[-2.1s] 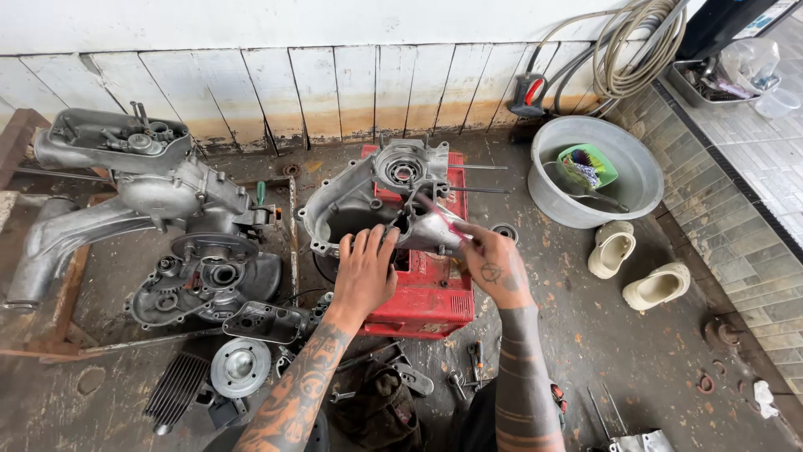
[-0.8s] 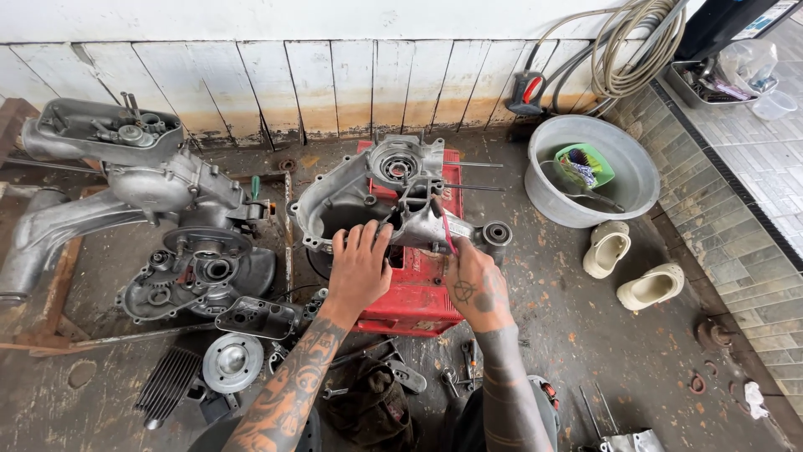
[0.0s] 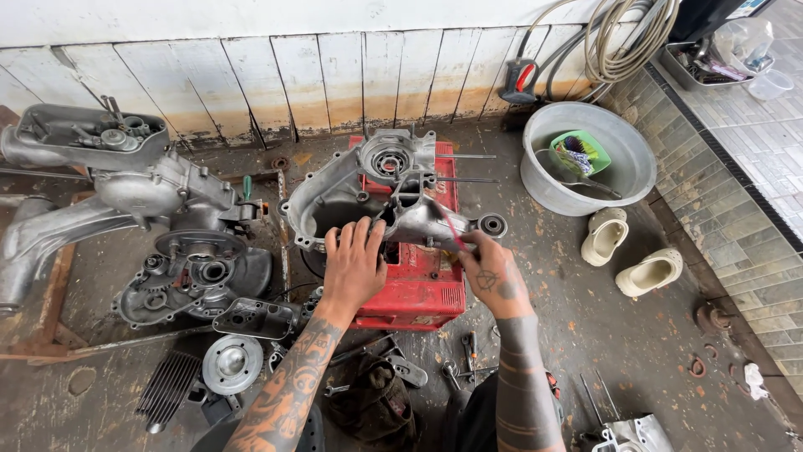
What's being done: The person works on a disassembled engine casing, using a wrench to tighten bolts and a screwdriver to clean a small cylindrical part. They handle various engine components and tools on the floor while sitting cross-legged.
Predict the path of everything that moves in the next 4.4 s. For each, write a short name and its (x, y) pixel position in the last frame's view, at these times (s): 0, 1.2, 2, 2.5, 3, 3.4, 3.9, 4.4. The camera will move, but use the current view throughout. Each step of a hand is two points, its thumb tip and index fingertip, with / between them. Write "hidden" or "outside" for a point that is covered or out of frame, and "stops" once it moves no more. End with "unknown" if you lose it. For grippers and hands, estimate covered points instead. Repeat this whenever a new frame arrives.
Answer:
red-handled brush: (452, 229) (445, 227) (417, 230) (414, 231) (409, 236) (385, 238) (348, 246) (310, 254)
left hand: (377, 257)/(382, 221) (376, 254)/(377, 228) (377, 252)/(376, 231) (377, 252)/(376, 232) (364, 254)/(360, 221) (334, 271)/(325, 234) (309, 272)/(296, 236) (297, 273)/(278, 229)
right hand: (463, 254)/(460, 241) (452, 253)/(450, 247) (436, 260)/(431, 249) (432, 263)/(431, 249) (423, 267)/(423, 251) (401, 269)/(401, 253) (364, 272)/(365, 258) (329, 282)/(327, 267)

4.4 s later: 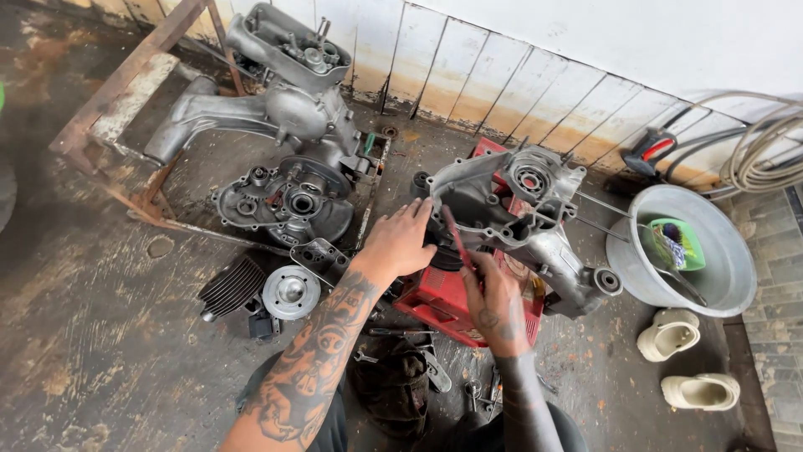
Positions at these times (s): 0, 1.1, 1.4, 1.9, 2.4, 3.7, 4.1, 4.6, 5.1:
red-handled brush: (457, 237) (464, 269) (488, 279) (487, 292) (473, 293) (513, 286) (505, 291) (600, 323) (605, 292)
left hand: (431, 248)/(426, 201) (432, 245)/(441, 207) (437, 250)/(452, 211) (443, 256)/(453, 219) (454, 263)/(470, 232) (465, 264)/(484, 237) (463, 266)/(476, 238) (486, 260)/(510, 228) (506, 281)/(536, 250)
right hand: (465, 270)/(465, 256) (478, 293)/(476, 289) (489, 291)/(492, 287) (486, 302)/(488, 298) (482, 315)/(478, 313) (527, 299)/(527, 301) (517, 310)/(518, 316) (618, 349)/(612, 353) (594, 330)/(600, 298)

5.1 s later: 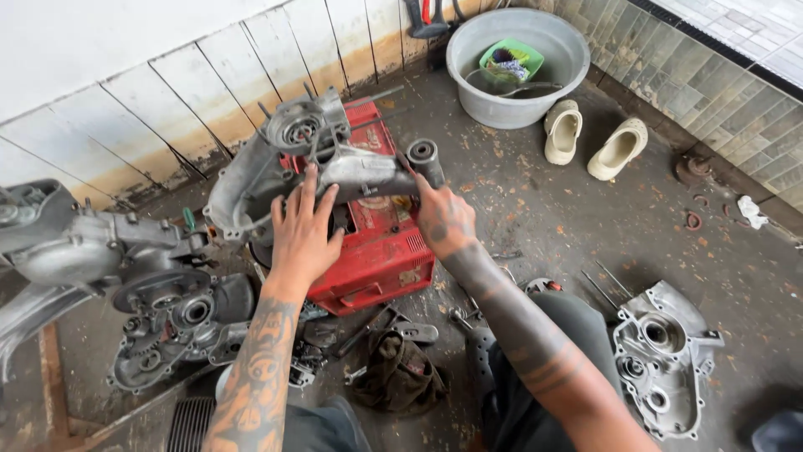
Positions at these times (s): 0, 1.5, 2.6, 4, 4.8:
red-handled brush: (409, 169) (346, 184) (330, 185) (325, 256) (349, 245)
left hand: (340, 232)/(333, 188) (337, 233)/(329, 199) (302, 231)/(286, 189) (252, 243)/(245, 208) (228, 267)/(229, 216)
right hand: (426, 207)/(415, 177) (365, 218)/(354, 188) (357, 239)/(348, 202) (330, 280)/(340, 273) (343, 266)/(337, 250)

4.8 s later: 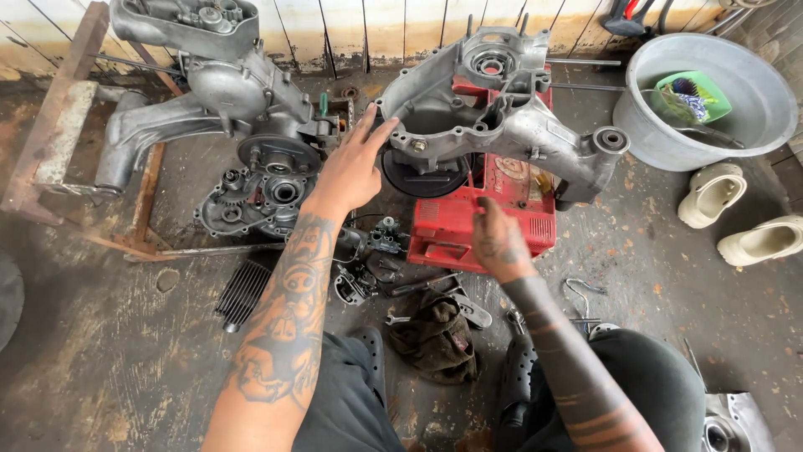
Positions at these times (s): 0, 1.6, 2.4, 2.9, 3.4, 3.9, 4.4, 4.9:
red-handled brush: (483, 201) (521, 373) (521, 353) stops
small silver wrench: (398, 320) (398, 320) hidden hidden hidden (446, 304) (498, 261) (497, 185)
right hand: (474, 217)/(471, 200) (543, 376)/(538, 365) (529, 342)/(534, 347) (531, 341)/(541, 354) (533, 340)/(538, 348) (512, 334)/(508, 315) (537, 301)/(512, 267) (534, 190)/(525, 182)

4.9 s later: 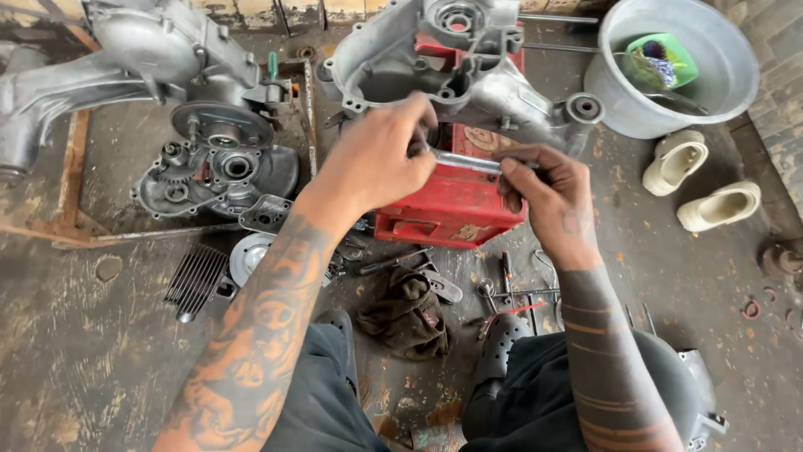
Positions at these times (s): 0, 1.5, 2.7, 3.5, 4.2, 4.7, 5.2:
small silver wrench: (467, 162) (414, 143) (412, 151) (403, 151) (408, 159) (412, 164) (417, 171)
left hand: (423, 156)/(432, 133) (360, 123)/(362, 98) (361, 121)/(361, 100) (362, 121)/(364, 99) (361, 121)/(364, 97) (364, 125)/(366, 98) (365, 127)/(370, 106)
right hand: (508, 168)/(498, 158) (429, 149)/(433, 146) (431, 166)/(429, 160) (422, 167)/(420, 154) (417, 187)/(419, 172) (412, 197)/(422, 181) (417, 201)/(427, 191)

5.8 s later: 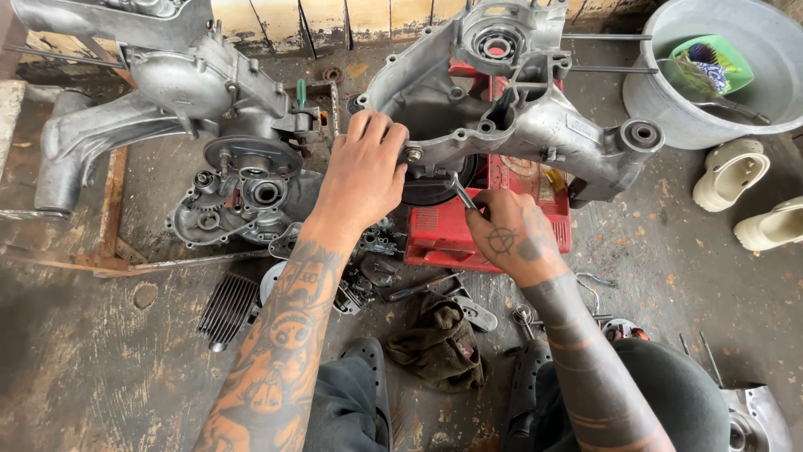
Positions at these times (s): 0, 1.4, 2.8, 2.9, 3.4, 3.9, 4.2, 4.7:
small silver wrench: (464, 196) (466, 201) (504, 213) stops
right hand: (472, 212)/(475, 207) (488, 206)/(476, 202) (447, 165)/(441, 183) (445, 168)/(439, 180) (443, 165)/(437, 181) (443, 169)/(439, 183) (441, 174)/(442, 171) (444, 174)/(441, 180)

